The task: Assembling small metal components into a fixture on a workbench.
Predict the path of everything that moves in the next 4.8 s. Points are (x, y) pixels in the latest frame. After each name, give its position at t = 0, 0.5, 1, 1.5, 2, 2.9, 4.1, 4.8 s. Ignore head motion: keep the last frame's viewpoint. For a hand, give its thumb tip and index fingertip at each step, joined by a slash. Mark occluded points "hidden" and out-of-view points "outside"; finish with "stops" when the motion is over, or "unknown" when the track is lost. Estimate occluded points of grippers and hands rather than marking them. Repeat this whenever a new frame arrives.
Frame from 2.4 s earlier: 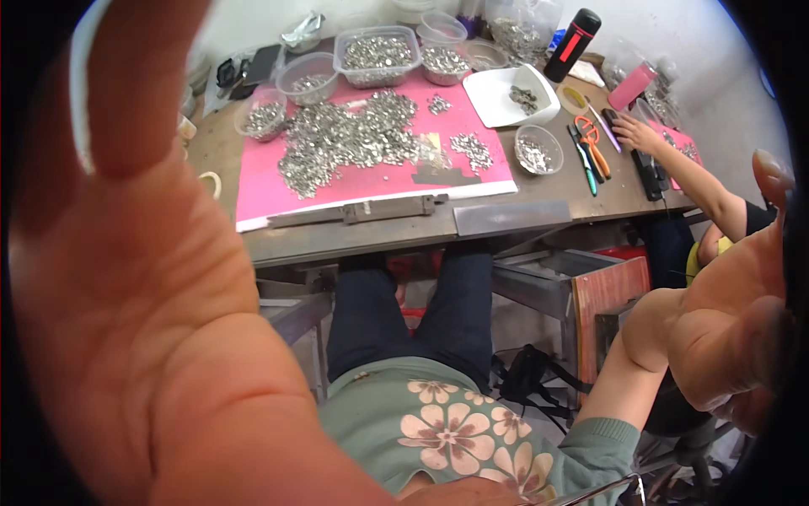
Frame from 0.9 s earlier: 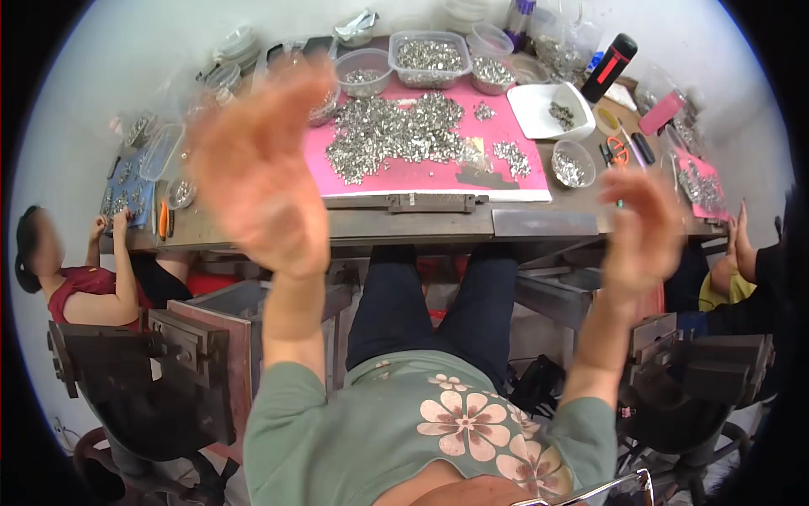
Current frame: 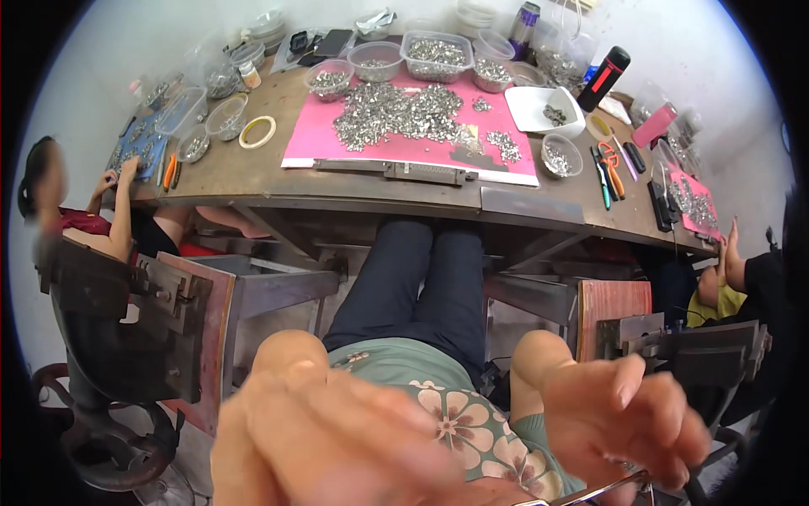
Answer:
left hand: outside (277, 327)/(273, 254) (348, 187)/(339, 160) (414, 188)/(411, 155) (421, 185)/(416, 152) (485, 162)/(483, 158) (456, 167)/(454, 168) (444, 162)/(441, 162)
right hand: outside (702, 311)/(706, 264) (474, 201)/(487, 174) (464, 184)/(466, 176) (542, 114)/(541, 105) (517, 177)/(518, 173) (500, 178)/(503, 174) (490, 180)/(488, 170)

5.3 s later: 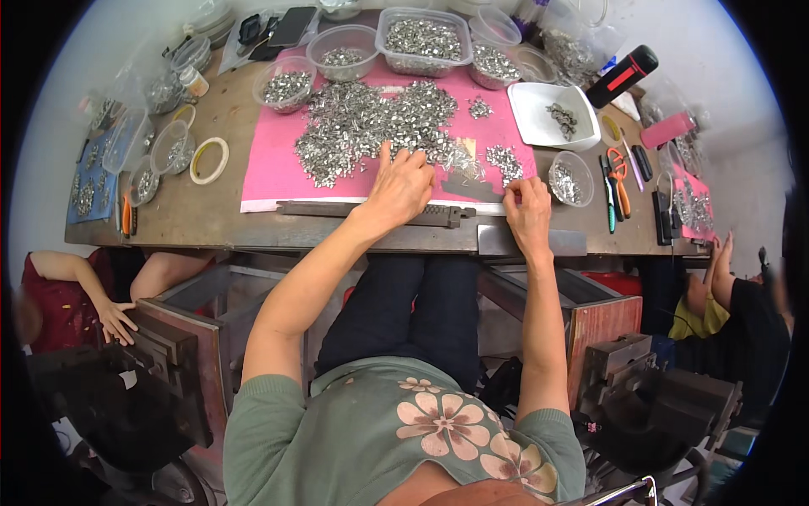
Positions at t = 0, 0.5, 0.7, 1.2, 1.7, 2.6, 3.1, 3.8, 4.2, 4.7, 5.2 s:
left hand: (425, 183)/(426, 183) (426, 211)/(425, 205) (423, 213)/(423, 206) (432, 211)/(429, 199) (387, 226)/(374, 198) (376, 223)/(368, 201) (359, 171)/(355, 168) (361, 174)/(358, 171) (361, 172)/(359, 169) (367, 178)/(364, 178) (396, 210)/(394, 205)
right hand: (513, 190)/(513, 188) (445, 216)/(446, 209) (442, 216)/(443, 210) (522, 185)/(518, 177) (566, 177)/(568, 178) (494, 200)/(495, 194) (467, 205)/(473, 201) (450, 215)/(451, 209) (398, 172)/(396, 168) (406, 187)/(411, 184) (411, 210)/(413, 206)

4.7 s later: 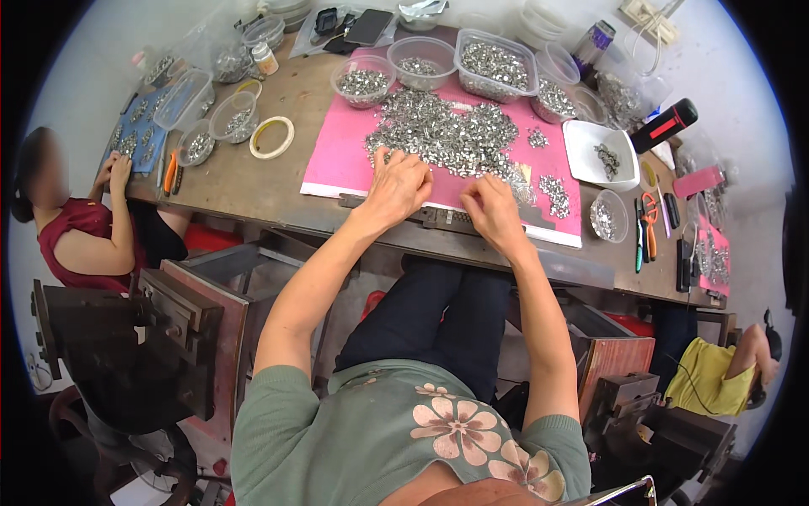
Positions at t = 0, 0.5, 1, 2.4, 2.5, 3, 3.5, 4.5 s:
left hand: (428, 185)/(426, 184) (451, 219)/(451, 214) (433, 205)/(423, 175) (451, 213)/(451, 208) (457, 219)/(457, 213) (441, 191)/(438, 167) (453, 215)/(435, 170) (425, 182)/(425, 179)
right hand: (464, 199)/(469, 197) (466, 222)/(468, 218) (472, 225)/(469, 213) (477, 213)/(480, 208) (476, 222)/(480, 216) (477, 231)/(475, 220) (480, 212)/(477, 198) (457, 182)/(453, 178)

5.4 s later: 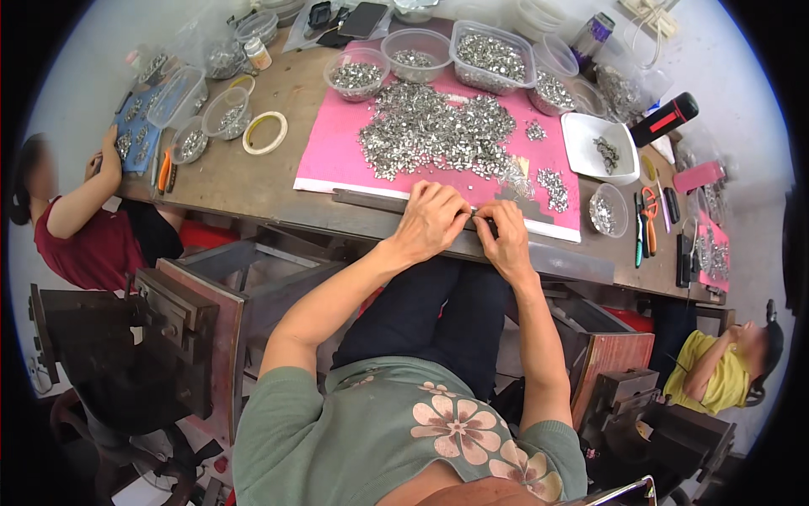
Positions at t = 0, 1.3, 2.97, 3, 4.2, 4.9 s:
left hand: (463, 216)/(463, 210) (419, 174)/(418, 171) (479, 216)/(471, 202) (480, 217)/(471, 201) (434, 214)/(420, 206) (450, 205)/(457, 186)
right hand: (477, 220)/(483, 215) (458, 173)/(457, 170) (512, 219)/(515, 215) (512, 219)/(515, 215) (496, 233)/(504, 219) (481, 194)/(479, 186)

